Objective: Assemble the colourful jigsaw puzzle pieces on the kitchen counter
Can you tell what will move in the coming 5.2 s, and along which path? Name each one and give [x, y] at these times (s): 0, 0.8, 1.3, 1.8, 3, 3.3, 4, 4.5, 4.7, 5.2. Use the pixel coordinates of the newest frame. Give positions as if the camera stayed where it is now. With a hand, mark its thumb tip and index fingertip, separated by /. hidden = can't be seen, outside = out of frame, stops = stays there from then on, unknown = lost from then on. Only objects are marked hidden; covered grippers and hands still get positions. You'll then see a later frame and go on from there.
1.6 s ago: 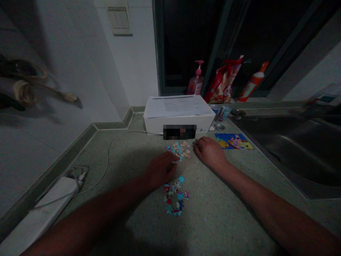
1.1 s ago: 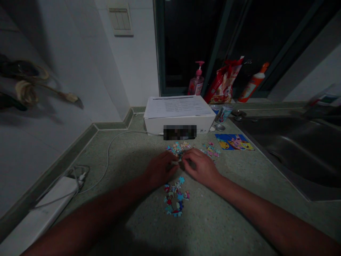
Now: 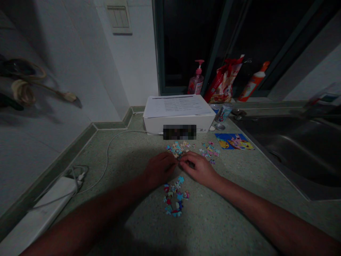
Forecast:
light blue puzzle piece: [177, 162] [178, 163] [178, 165] [178, 166] [183, 179] [185, 183] stops
pale green puzzle piece: hidden hidden hidden hidden hidden hidden [189, 148] [180, 162] stops
right hand: [181, 163]/[179, 166] [182, 164]/[179, 165] [184, 164]/[180, 165] [181, 167]/[176, 166] [178, 176]/[177, 178] [186, 158]/[180, 159] [190, 150]/[189, 152] [183, 162]/[179, 163] [183, 163]/[179, 164] [181, 166]/[181, 168]

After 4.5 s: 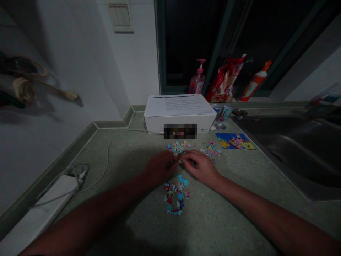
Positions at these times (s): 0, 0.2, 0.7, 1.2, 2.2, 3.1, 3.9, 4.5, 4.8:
pale green puzzle piece: [180, 161] [179, 162] [180, 163] [180, 160] [180, 160] [180, 163] [178, 176] stops
left hand: [176, 162]/[177, 164] [175, 162]/[177, 165] [176, 164]/[179, 164] [176, 163]/[181, 162] [174, 161]/[177, 160] [173, 161]/[176, 156] stops
right hand: [184, 161]/[180, 163] [184, 162]/[180, 163] [182, 165]/[181, 167] [183, 162]/[182, 166] [184, 163]/[178, 159] [185, 165]/[180, 163] [181, 176]/[179, 177] [190, 156]/[188, 156] [191, 157]/[191, 157]

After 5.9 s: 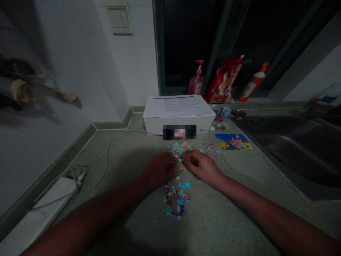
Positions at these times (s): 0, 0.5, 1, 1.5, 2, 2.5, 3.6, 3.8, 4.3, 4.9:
yellow and pink puzzle piece: [182, 168] [183, 166] [181, 166] [180, 166] [180, 163] [180, 163] [191, 150] [204, 143] hidden hidden
left hand: [174, 164]/[178, 164] [173, 163]/[178, 163] [178, 170]/[181, 166] [178, 169]/[179, 166] [177, 167]/[177, 164] [176, 165]/[177, 165] [175, 165]/[178, 162] stops
right hand: [186, 163]/[184, 162] [186, 169]/[184, 167] [182, 168]/[184, 167] [181, 170]/[182, 166] [183, 166]/[181, 164] [183, 165]/[179, 163] [193, 152]/[192, 151] [206, 146]/[204, 145] [195, 147]/[194, 145] [194, 149]/[193, 147]

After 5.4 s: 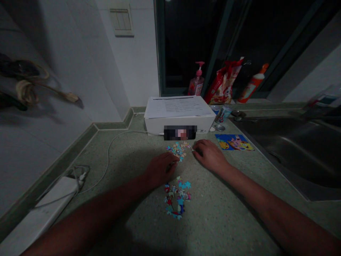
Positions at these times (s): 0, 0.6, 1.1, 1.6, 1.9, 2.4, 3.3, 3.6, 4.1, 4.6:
white patterned puzzle piece: [193, 150] [193, 149] [181, 164] [179, 164] [180, 164] [180, 164] [185, 173] [182, 175] stops
left hand: [174, 163]/[180, 163] [174, 164]/[179, 163] [176, 165]/[177, 164] [175, 164]/[176, 166] [175, 166]/[179, 168] [176, 167]/[180, 171] [170, 159]/[176, 159] stops
right hand: [195, 151]/[193, 150] [196, 148]/[197, 151] [185, 163]/[183, 166] [183, 164]/[182, 169] [182, 166]/[178, 169] [183, 165]/[181, 168] [188, 169]/[185, 171] [186, 170]/[183, 172] [188, 155]/[184, 154] [189, 155]/[189, 159]

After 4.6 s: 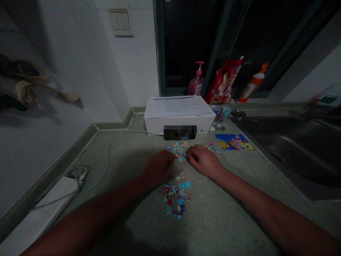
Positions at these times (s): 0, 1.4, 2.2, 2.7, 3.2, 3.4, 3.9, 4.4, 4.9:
blue and white puzzle piece: [186, 156] [181, 162] hidden hidden hidden hidden hidden hidden hidden
cream and peach puzzle piece: hidden hidden hidden hidden [186, 148] [187, 150] [179, 163] [180, 165] [179, 161]
left hand: [171, 160]/[177, 160] [174, 165]/[178, 162] [173, 163]/[180, 161] [173, 163]/[180, 161] [174, 163]/[181, 162] [173, 163]/[180, 161] [175, 164]/[183, 160] [176, 167]/[179, 165] [176, 164]/[178, 163]
right hand: [189, 155]/[189, 159] [183, 164]/[180, 162] [191, 149]/[187, 145] [190, 150]/[185, 147] [191, 152]/[185, 151] [191, 150]/[186, 149] [184, 160]/[177, 155] [183, 162]/[178, 154] [182, 164]/[179, 162]

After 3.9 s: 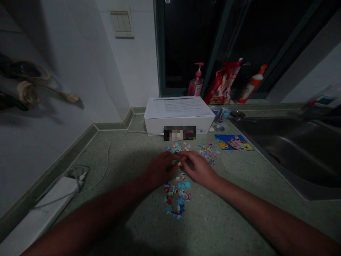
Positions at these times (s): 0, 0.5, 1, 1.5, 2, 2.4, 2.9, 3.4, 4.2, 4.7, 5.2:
cream and peach puzzle piece: [179, 164] [179, 165] [179, 162] [178, 164] [179, 163] [185, 156] [203, 148] hidden hidden hidden hidden
pink and white puzzle piece: hidden hidden hidden hidden hidden hidden hidden hidden [188, 149] [185, 157] [181, 164]
right hand: [184, 160]/[177, 155] [183, 162]/[178, 155] [182, 164]/[179, 163] [183, 163]/[180, 167] [182, 166]/[178, 162] [187, 158]/[184, 156] [205, 149]/[203, 147] [189, 155]/[179, 151] [192, 154]/[186, 152] [190, 156]/[184, 153] [184, 162]/[180, 158]

